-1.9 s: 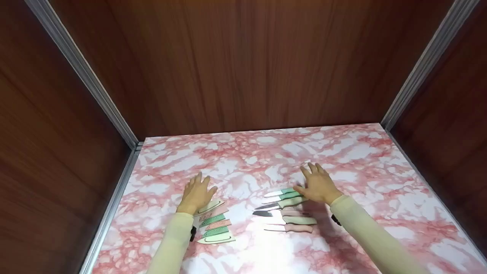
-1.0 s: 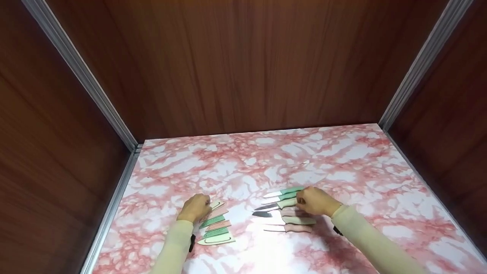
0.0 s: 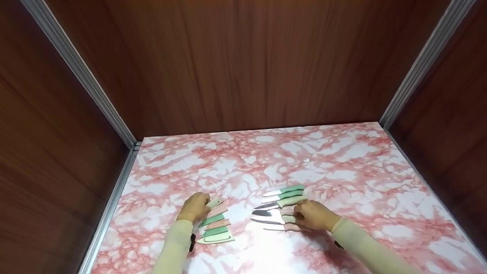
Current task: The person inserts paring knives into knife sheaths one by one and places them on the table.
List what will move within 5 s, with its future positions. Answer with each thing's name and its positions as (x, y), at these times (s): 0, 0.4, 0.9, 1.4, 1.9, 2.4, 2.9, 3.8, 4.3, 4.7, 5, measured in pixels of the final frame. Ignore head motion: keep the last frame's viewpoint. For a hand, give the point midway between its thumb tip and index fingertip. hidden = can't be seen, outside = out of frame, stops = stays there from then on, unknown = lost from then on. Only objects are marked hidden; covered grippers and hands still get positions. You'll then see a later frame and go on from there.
pale green knife sheath: (209, 205) (206, 198) (207, 196) (211, 196) (212, 197) (218, 194) (229, 196) (239, 200) (240, 201) (242, 204) (244, 206)
pale green paring knife: (286, 218) (285, 219) (286, 219) (285, 219) (285, 219) (284, 209) (288, 200) (286, 196) (285, 198) stops
left hand: (213, 204) (212, 198) (211, 195) (216, 195) (218, 195) (224, 192) (234, 196) (243, 200) (244, 202) (247, 204) (248, 206)
right hand: (300, 218) (299, 217) (299, 217) (300, 218) (299, 217) (297, 208) (297, 198) stops

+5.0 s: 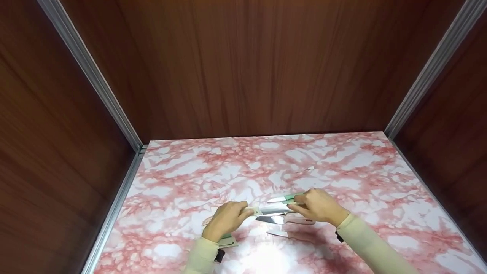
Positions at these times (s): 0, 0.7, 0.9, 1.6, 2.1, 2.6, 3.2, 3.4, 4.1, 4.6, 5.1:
pale green knife sheath: (249, 211) (252, 212) (253, 214) (258, 214) (258, 214) (260, 214) (261, 212) (261, 212) (263, 211) stops
left hand: (253, 212) (257, 214) (258, 215) (262, 215) (263, 215) (264, 215) (265, 214) (266, 213) (268, 212) stops

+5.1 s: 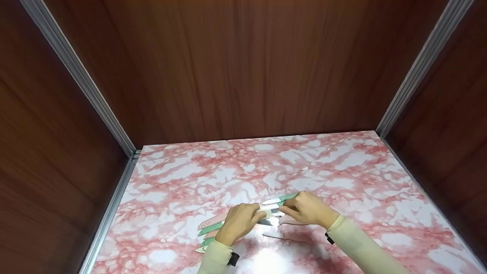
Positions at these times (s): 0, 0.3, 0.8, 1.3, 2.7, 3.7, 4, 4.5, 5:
pale green knife sheath: (261, 213) (261, 213) (263, 213) (264, 213) (264, 211) (260, 202) (266, 193) (278, 178) (287, 170)
pale green paring knife: (282, 212) (282, 212) (282, 212) (282, 212) (276, 210) (278, 202) (283, 193) (293, 182) (298, 177)
left hand: (265, 214) (265, 213) (267, 213) (268, 213) (267, 211) (252, 204) (242, 203) (229, 210) (222, 214)
right hand: (288, 209) (288, 209) (289, 209) (288, 209) (282, 208) (283, 199) (288, 192) (299, 185) (307, 180)

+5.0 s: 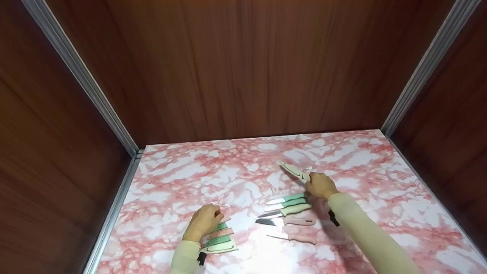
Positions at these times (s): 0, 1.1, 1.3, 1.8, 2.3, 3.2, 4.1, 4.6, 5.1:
pale green knife sheath: (291, 170) (296, 160) stops
pink knife sheath: (224, 219) (224, 219) (224, 219) (223, 217) (221, 216) (224, 201) (228, 201) (238, 202) (240, 203)
pink wide-blade paring knife: (285, 221) (285, 221) (285, 221) (285, 221) (285, 221) (285, 221) (285, 223) (286, 211) (288, 199)
left hand: (226, 215) (224, 218) (223, 217) (223, 216) (222, 216) (227, 200) (233, 201) (240, 203) (243, 204)
right hand: (312, 180) (310, 174) (308, 174) (305, 174) (298, 179) (303, 217) (302, 220) (300, 209) (299, 199)

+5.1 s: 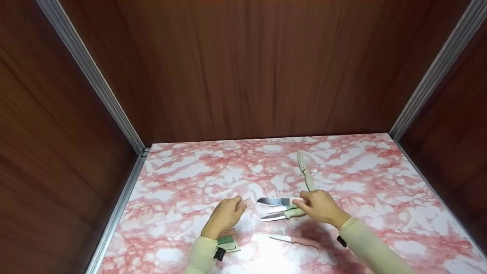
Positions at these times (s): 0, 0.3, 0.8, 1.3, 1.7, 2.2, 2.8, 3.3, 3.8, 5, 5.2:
pink knife sheath: (243, 205) (244, 204) (244, 204) (244, 204) (245, 206) (248, 209) (249, 210) (252, 211) (254, 211) (258, 213) (258, 213)
left hand: (247, 205) (248, 205) (249, 205) (248, 205) (250, 207) (254, 210) (256, 210) (257, 211) (259, 211) (262, 213) (264, 213)

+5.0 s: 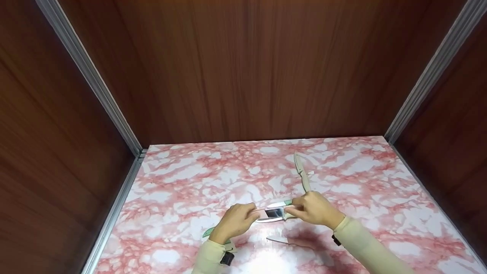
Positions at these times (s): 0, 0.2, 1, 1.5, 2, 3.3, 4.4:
left hand: (260, 214) (261, 214) (262, 214) (261, 213) (264, 214) (268, 215) (270, 214)

